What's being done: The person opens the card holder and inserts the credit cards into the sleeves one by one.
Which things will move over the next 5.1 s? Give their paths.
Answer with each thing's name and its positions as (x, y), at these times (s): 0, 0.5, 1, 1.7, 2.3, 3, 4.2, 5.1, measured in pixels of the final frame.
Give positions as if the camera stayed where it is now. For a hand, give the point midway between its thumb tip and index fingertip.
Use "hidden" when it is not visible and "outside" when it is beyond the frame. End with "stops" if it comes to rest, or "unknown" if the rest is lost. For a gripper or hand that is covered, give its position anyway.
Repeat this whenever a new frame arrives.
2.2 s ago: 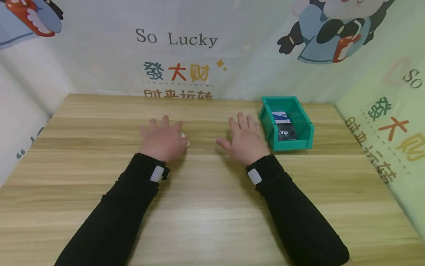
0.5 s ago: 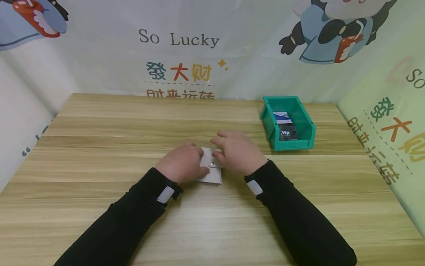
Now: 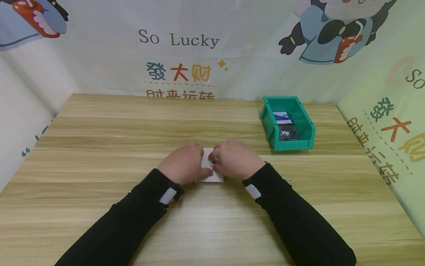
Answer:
white card holder: (209, 166) (209, 165) (208, 166) (209, 165) (217, 168) (218, 168) (205, 166) (206, 165)
left hand: (201, 165) (201, 165) (201, 166) (202, 166) (219, 169) (217, 169) (187, 148) (198, 162)

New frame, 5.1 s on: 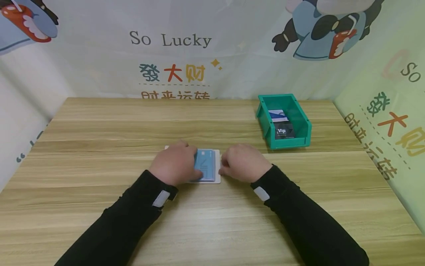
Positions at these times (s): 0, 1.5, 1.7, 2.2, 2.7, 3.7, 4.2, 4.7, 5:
left hand: (194, 163) (207, 161) (208, 162) (208, 160) (200, 155) (180, 151) (182, 152) (189, 157) (200, 162)

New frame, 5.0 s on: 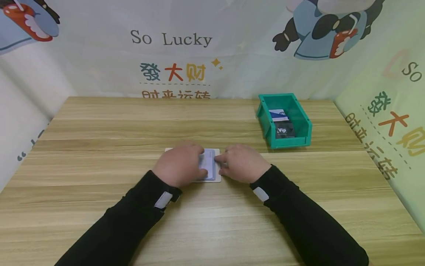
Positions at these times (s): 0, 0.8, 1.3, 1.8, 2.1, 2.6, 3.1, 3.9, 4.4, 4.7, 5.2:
left hand: (200, 161) (205, 165) (207, 164) (208, 164) (207, 163) (204, 159) (186, 154) (181, 157) (188, 157) stops
right hand: (212, 164) (212, 164) (213, 164) (213, 165) (213, 164) (213, 164) (212, 164) (218, 160) (219, 154) (240, 132) (269, 121)

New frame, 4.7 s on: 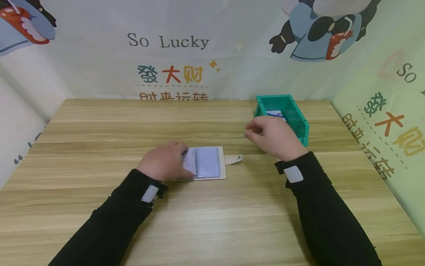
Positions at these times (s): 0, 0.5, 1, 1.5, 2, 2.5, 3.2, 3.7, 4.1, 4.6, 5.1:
black VIP card: (281, 130) (281, 130) (276, 127) (276, 129) (275, 129) (275, 130) (275, 131) (276, 131) (277, 130) (280, 128) (270, 117)
left hand: (187, 162) (187, 162) (186, 163) (186, 163) (186, 163) (186, 163) (186, 163) (186, 163) (186, 163) (186, 162) (189, 151)
right hand: (238, 134) (267, 123) (265, 127) (267, 128) (268, 129) (269, 131) (268, 133) (270, 130) (271, 131) (275, 125) (268, 110)

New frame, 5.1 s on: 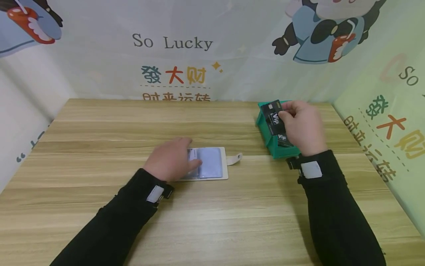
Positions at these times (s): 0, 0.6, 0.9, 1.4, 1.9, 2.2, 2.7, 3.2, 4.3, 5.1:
black VIP card: (274, 118) (228, 138) (215, 147) (200, 149) (192, 157) (191, 159) (191, 161) (193, 160) (195, 162) (201, 162)
left hand: (192, 151) (201, 139) (203, 137) (193, 137) (186, 142) (185, 144) (185, 146) (187, 146) (189, 148) (191, 149)
right hand: (270, 111) (230, 132) (218, 140) (214, 150) (213, 164) stops

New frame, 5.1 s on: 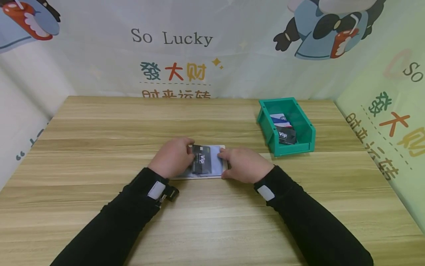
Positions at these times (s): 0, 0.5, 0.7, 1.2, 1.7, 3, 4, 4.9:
black VIP card: (201, 160) (205, 159) (206, 160) (209, 160) (209, 159) (209, 159) (202, 153) (194, 153)
left hand: (191, 147) (193, 150) (195, 152) (196, 153) (197, 152) (198, 154) (206, 152) (190, 144)
right hand: (214, 162) (214, 161) (214, 160) (214, 159) (213, 159) (209, 155) (205, 150) (209, 157)

